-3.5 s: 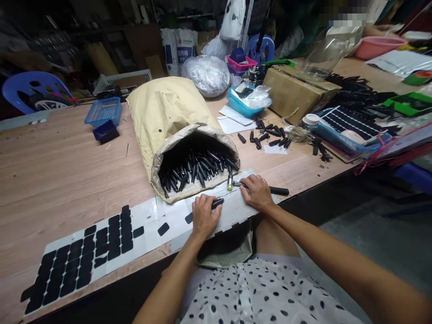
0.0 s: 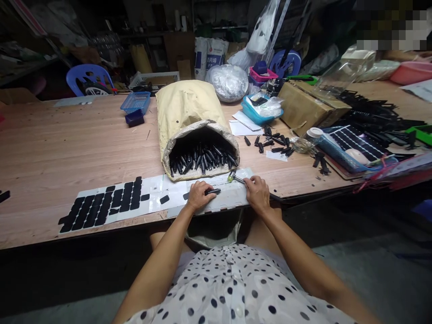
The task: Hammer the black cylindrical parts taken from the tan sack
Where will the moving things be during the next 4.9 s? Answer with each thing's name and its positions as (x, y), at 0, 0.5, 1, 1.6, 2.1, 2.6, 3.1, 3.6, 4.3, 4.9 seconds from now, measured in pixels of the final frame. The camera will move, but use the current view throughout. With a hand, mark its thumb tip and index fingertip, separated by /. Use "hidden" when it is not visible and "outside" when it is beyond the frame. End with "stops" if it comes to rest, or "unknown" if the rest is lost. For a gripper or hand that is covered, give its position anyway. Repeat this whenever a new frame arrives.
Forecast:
small hammer with yellow tip and black handle: (251, 186) (252, 186) (251, 187) (251, 187) (251, 186) (244, 197) (237, 201) (250, 182) stops
black cylindrical part: (212, 191) (220, 231) hidden hidden hidden hidden hidden hidden hidden hidden
left hand: (213, 193)/(213, 191) (220, 231)/(221, 229) (208, 229)/(210, 223) (186, 168)/(186, 167) (212, 192)/(212, 189) (213, 191)/(213, 188) (213, 191)/(213, 189) (213, 191)/(214, 189) (209, 218)/(208, 214) (214, 234)/(214, 230)
right hand: (248, 184)/(243, 181) (245, 184)/(242, 180) (245, 185)/(241, 181) (244, 184)/(241, 181) (245, 183)/(241, 180) (237, 193)/(231, 189) (230, 196)/(224, 192) (242, 180)/(239, 178) stops

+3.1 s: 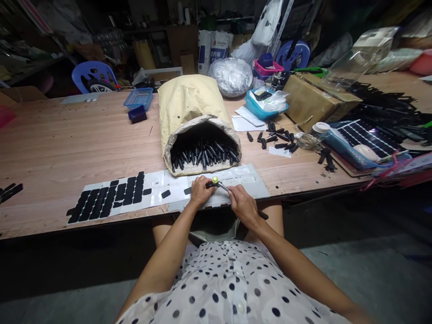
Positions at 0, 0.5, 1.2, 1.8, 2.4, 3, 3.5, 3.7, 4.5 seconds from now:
small hammer with yellow tip and black handle: (238, 197) (252, 179) (250, 180) (251, 179) (250, 180) (251, 179) (242, 190) (242, 191) (251, 179)
black cylindrical part: hidden hidden hidden hidden hidden (210, 180) (212, 180) (211, 181) (222, 195)
left hand: (214, 187)/(215, 185) (214, 187)/(215, 185) (210, 214)/(209, 209) (214, 229)/(215, 225) (206, 165)/(204, 167) (212, 183)/(213, 180) (214, 183)/(214, 179) (214, 183)/(215, 180) (224, 202)/(225, 199)
right hand: (231, 191)/(225, 188) (244, 176)/(241, 174) (242, 177)/(239, 175) (243, 178)/(240, 175) (242, 177)/(239, 175) (244, 177)/(240, 174) (235, 185)/(229, 183) (233, 186)/(227, 183) (242, 176)/(239, 174)

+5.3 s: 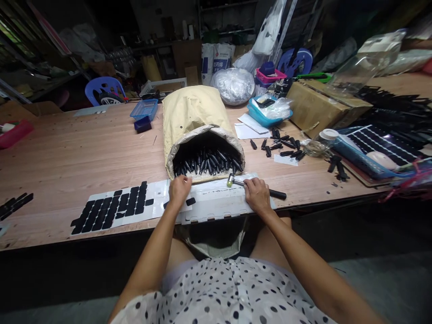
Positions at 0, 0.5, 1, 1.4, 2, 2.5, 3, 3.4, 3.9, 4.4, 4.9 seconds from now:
small hammer with yellow tip and black handle: (254, 188) (255, 188) (261, 190) (249, 203) (248, 203) (264, 191) (265, 190) (258, 196) (250, 204) (247, 204) (256, 196)
black cylindrical part: hidden (193, 179) (219, 190) (218, 190) (218, 190) (220, 190) stops
left hand: (193, 181)/(192, 186) (195, 182)/(193, 182) (216, 194)/(216, 191) stops
right hand: (246, 185)/(243, 183) (245, 185)/(243, 183) (251, 183)/(248, 180) (239, 196)/(232, 190) (239, 197)/(231, 191) (257, 185)/(252, 181) (256, 185)/(251, 181) (249, 188)/(243, 182) (240, 197)/(233, 192) (236, 196)/(229, 191) (247, 190)/(241, 184)

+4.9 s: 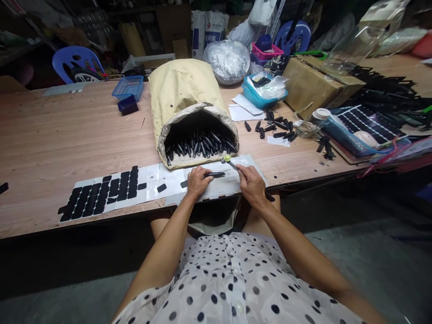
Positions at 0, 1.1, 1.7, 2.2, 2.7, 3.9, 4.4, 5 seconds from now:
small hammer with yellow tip and black handle: (248, 177) (251, 178) (250, 179) (242, 186) (246, 177) (249, 172) stops
left hand: (210, 177)/(212, 174) (206, 169)/(206, 179) (210, 176)/(212, 175) stops
right hand: (240, 172)/(234, 167) (244, 172)/(239, 167) (242, 173)/(236, 168) (233, 179)/(227, 175) (236, 172)/(230, 168) (240, 169)/(237, 166) stops

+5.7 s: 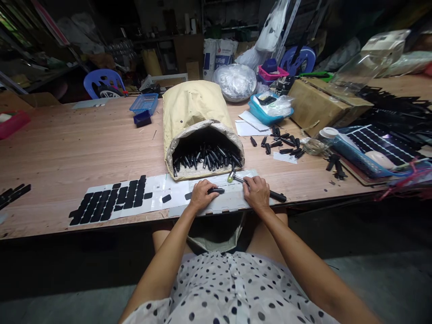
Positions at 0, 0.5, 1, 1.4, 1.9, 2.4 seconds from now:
small hammer with yellow tip and black handle: (254, 186) (256, 192) (248, 205) (247, 200) (256, 186) (255, 187)
black cylindrical part: (215, 190) (216, 190) (216, 190) (217, 189) (217, 189) (215, 223)
left hand: (216, 193)/(218, 189) (217, 193)/(218, 189) (217, 192)/(218, 190) (217, 193)/(217, 189) (217, 193)/(218, 189) (220, 230)/(220, 226)
right hand: (245, 183)/(242, 179) (245, 184)/(241, 182) (237, 195)/(232, 192) (236, 192)/(231, 187) (245, 182)/(243, 179) (245, 183)/(242, 179)

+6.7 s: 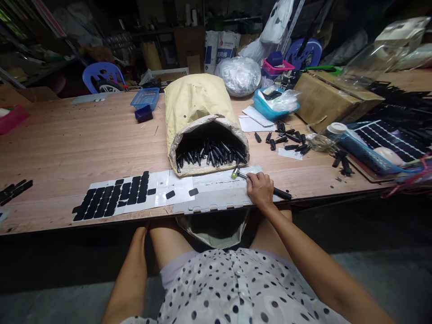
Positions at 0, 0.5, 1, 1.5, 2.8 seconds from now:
small hammer with yellow tip and black handle: (259, 184) (260, 184) (259, 186) (257, 187) (258, 194)

